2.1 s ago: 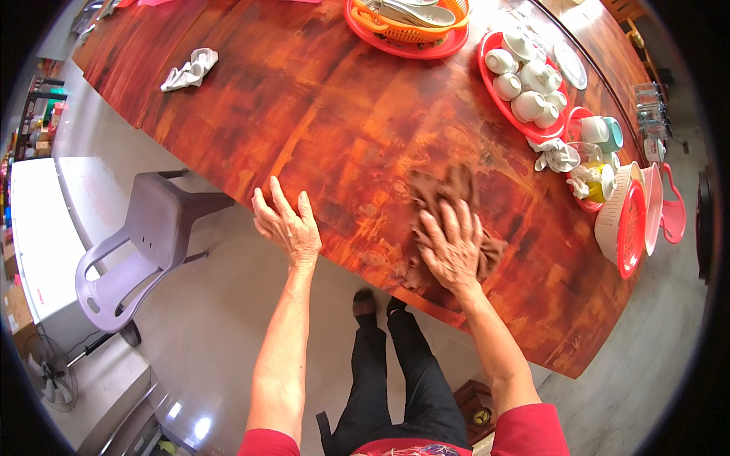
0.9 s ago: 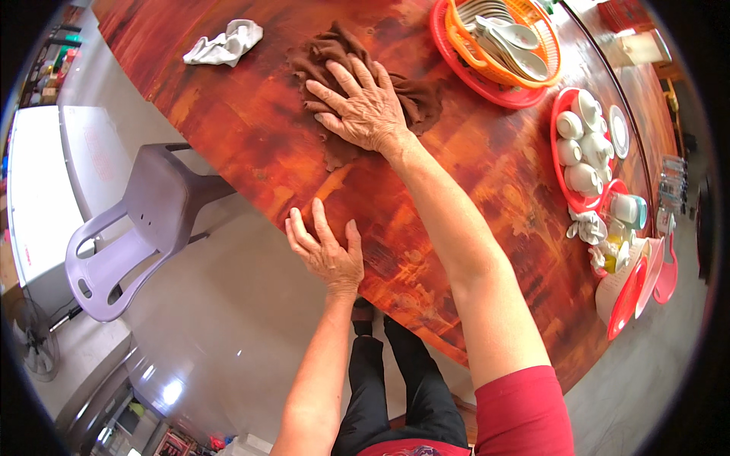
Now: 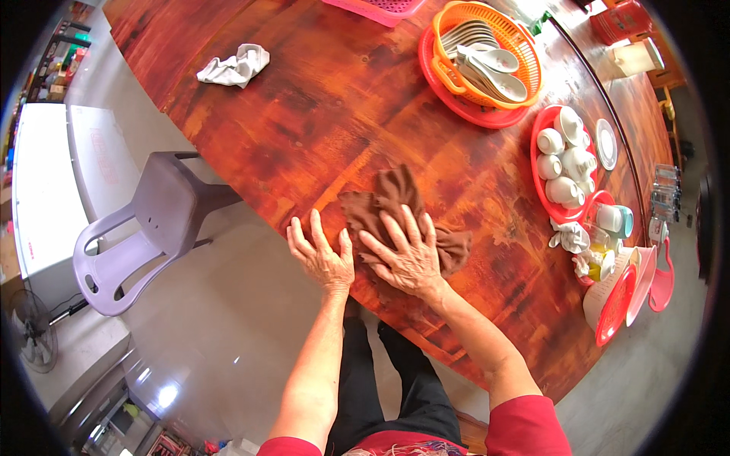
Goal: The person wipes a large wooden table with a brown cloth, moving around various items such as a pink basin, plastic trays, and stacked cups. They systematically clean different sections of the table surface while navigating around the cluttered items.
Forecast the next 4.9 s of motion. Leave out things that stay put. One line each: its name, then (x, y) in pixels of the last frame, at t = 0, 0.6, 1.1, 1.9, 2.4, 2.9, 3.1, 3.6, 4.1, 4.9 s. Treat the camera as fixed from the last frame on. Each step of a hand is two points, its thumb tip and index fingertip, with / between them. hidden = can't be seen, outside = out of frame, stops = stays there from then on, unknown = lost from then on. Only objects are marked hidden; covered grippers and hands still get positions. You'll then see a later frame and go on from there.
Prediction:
brown cloth: (401, 226) (384, 86) (321, 118) (432, 312) (355, 187) (462, 278) (475, 299) (484, 292) (510, 286) (497, 371)
crumpled white rag: (235, 66) (235, 66) (235, 66) (235, 66) (235, 66) (227, 66) (272, 59) (357, 33) hidden hidden
left hand: (344, 230)/(314, 213) (357, 243)/(328, 224) (353, 241)/(325, 224) (339, 257)/(323, 244) (311, 231)/(304, 209) (226, 82)/(223, 68) (264, 74)/(266, 66) (356, 27)/(356, 29) (364, 25)/(355, 13) (457, 197)/(463, 176)
right hand: (376, 260)/(367, 229) (355, 93)/(360, 64) (290, 144)/(281, 115) (407, 316)/(409, 311) (328, 167)/(333, 157) (459, 258)/(475, 253) (482, 286)/(500, 287) (490, 271)/(507, 275) (510, 261)/(535, 255) (506, 359)/(515, 367)

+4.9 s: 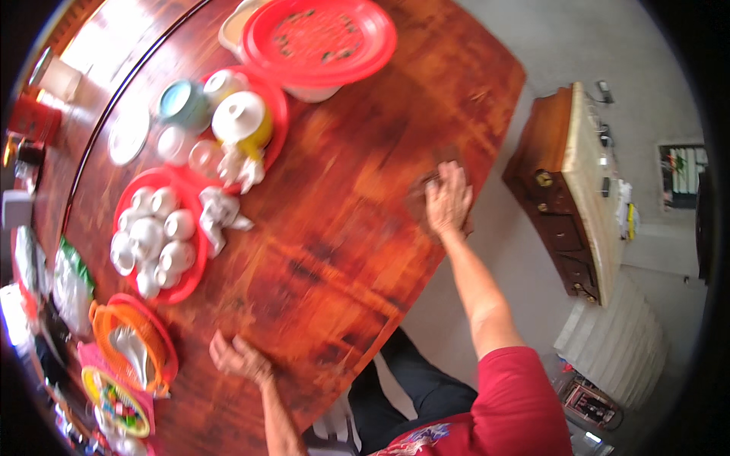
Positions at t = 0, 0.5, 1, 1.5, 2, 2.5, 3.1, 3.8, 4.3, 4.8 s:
brown cloth: (440, 196) (310, 283) (332, 249) (396, 258) (319, 359) (294, 374) (229, 345) (253, 354) (212, 407) (226, 388)
left hand: (235, 336)/(218, 332) (249, 328)/(226, 321) (246, 326)/(223, 320) (251, 319)/(224, 312) (267, 388)/(242, 388) (267, 399)/(244, 401) (271, 400)/(247, 402) (259, 427)/(246, 435) stops
right hand: (424, 185)/(439, 164) (286, 295)/(269, 271) (293, 250)/(296, 215) (373, 259)/(386, 233) (297, 370)/(291, 353) (280, 386)/(259, 377) (213, 361)/(192, 344) (243, 361)/(220, 348) (216, 422)/(195, 418) (236, 399)/(212, 395)

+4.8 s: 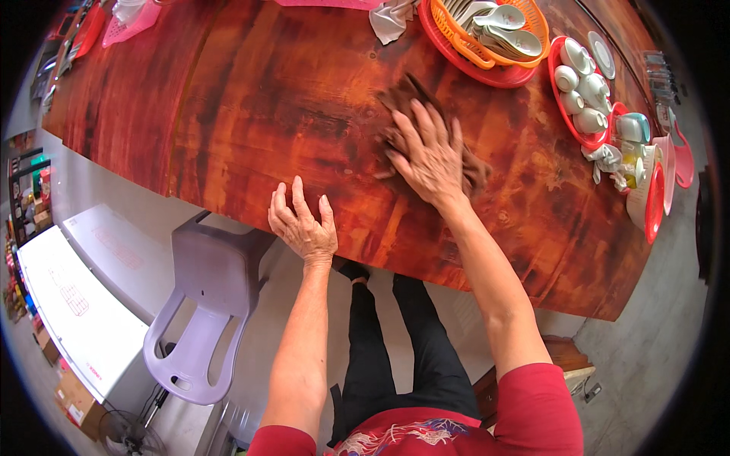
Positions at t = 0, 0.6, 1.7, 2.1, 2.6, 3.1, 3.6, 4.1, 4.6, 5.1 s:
brown cloth: (428, 142) (387, 181) (318, 145) (398, 222) (255, 186) (210, 162) (330, 180) (316, 131) (236, 52) (228, 38)
left hand: (322, 197)/(296, 178) (329, 199)/(302, 180) (335, 202)/(309, 187) (319, 207)/(288, 194) (238, 219)/(225, 211) (213, 217)/(201, 208) (256, 193)/(221, 184) (219, 150)/(189, 141) stops
right hand: (391, 155)/(398, 116) (353, 197)/(348, 164) (299, 172)/(286, 147) (375, 244)/(362, 218) (237, 215)/(223, 190) (190, 178)/(183, 158) (313, 192)/(305, 156) (297, 140)/(293, 106) (220, 51)/(219, 26) (209, 48)/(204, 29)

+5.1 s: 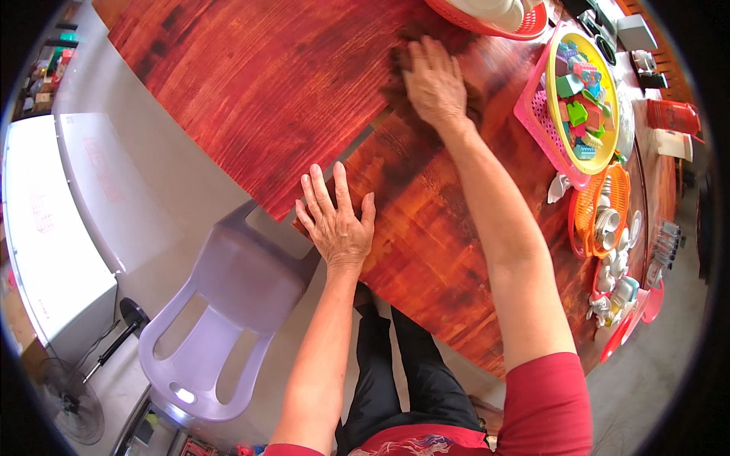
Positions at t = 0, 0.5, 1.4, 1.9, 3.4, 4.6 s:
brown cloth: (431, 82) (395, 239) (287, 127) (306, 178) (437, 167) (482, 329)
left hand: (366, 194)/(336, 164) (318, 207)/(277, 201) (307, 214)/(286, 213) (301, 215)/(280, 206) (341, 203)/(316, 187) (361, 266)/(347, 243)
right hand: (402, 72)/(409, 46) (372, 260)/(362, 234) (254, 150)/(244, 127) (308, 211)/(287, 196) (415, 177)/(431, 139) (465, 320)/(493, 309)

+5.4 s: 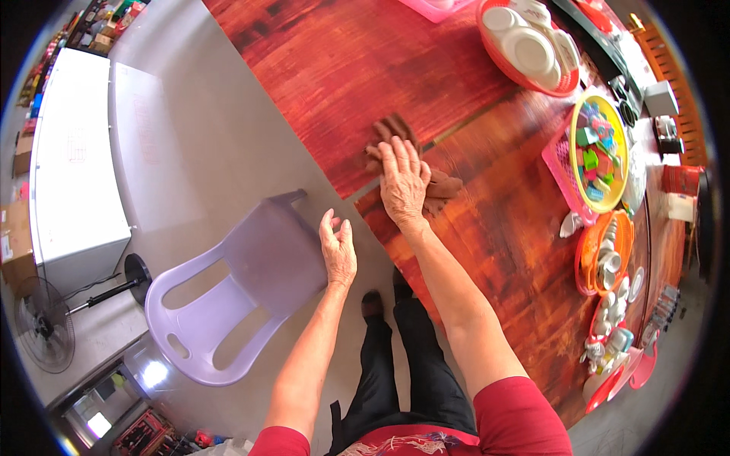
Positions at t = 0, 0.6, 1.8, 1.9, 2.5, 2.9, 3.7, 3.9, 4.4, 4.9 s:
brown cloth: (411, 168) (468, 91) (433, 82) (419, 96) (366, 86) (329, 137) (412, 103) (465, 91) (408, 42) (372, 44)
left hand: (346, 222)/(331, 210) (346, 189)/(325, 196) (343, 192)/(323, 198) (342, 193)/(322, 198) (358, 192)/(338, 199) (361, 195)/(340, 201) (355, 193)/(327, 200) (355, 193)/(329, 200) (345, 194)/(324, 190) (299, 81)/(279, 61)
right hand: (387, 169)/(385, 144) (448, 87)/(459, 64) (417, 97)/(408, 69) (407, 111)/(391, 84) (362, 104)/(344, 83) (318, 161)/(299, 147) (412, 118)/(395, 94) (447, 90)/(458, 68) (387, 44)/(393, 26) (360, 58)/(358, 36)

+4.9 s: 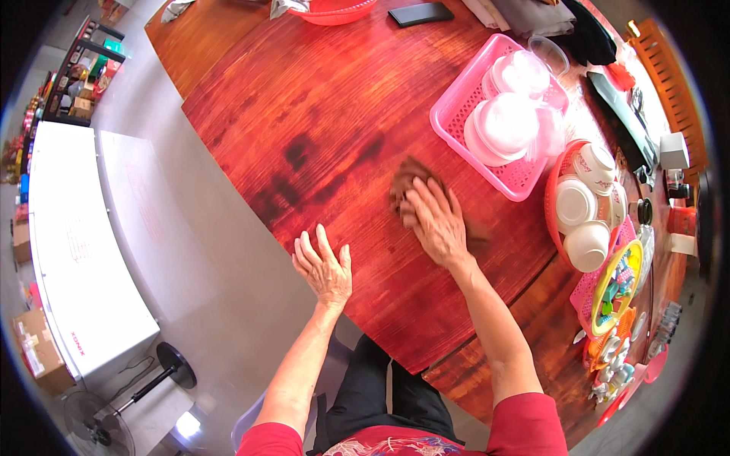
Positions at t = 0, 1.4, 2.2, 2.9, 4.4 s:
brown cloth: (428, 203) (414, 177) (375, 145) (378, 279) (365, 259)
left hand: (346, 247)/(318, 226) (349, 240)/(325, 220) (356, 251)/(322, 227) (330, 259)/(319, 235) (320, 245)/(324, 217)
right hand: (414, 221)/(411, 193) (394, 194)/(382, 171) (347, 155)/(344, 133) (371, 303)/(355, 293) (346, 279)/(327, 265)

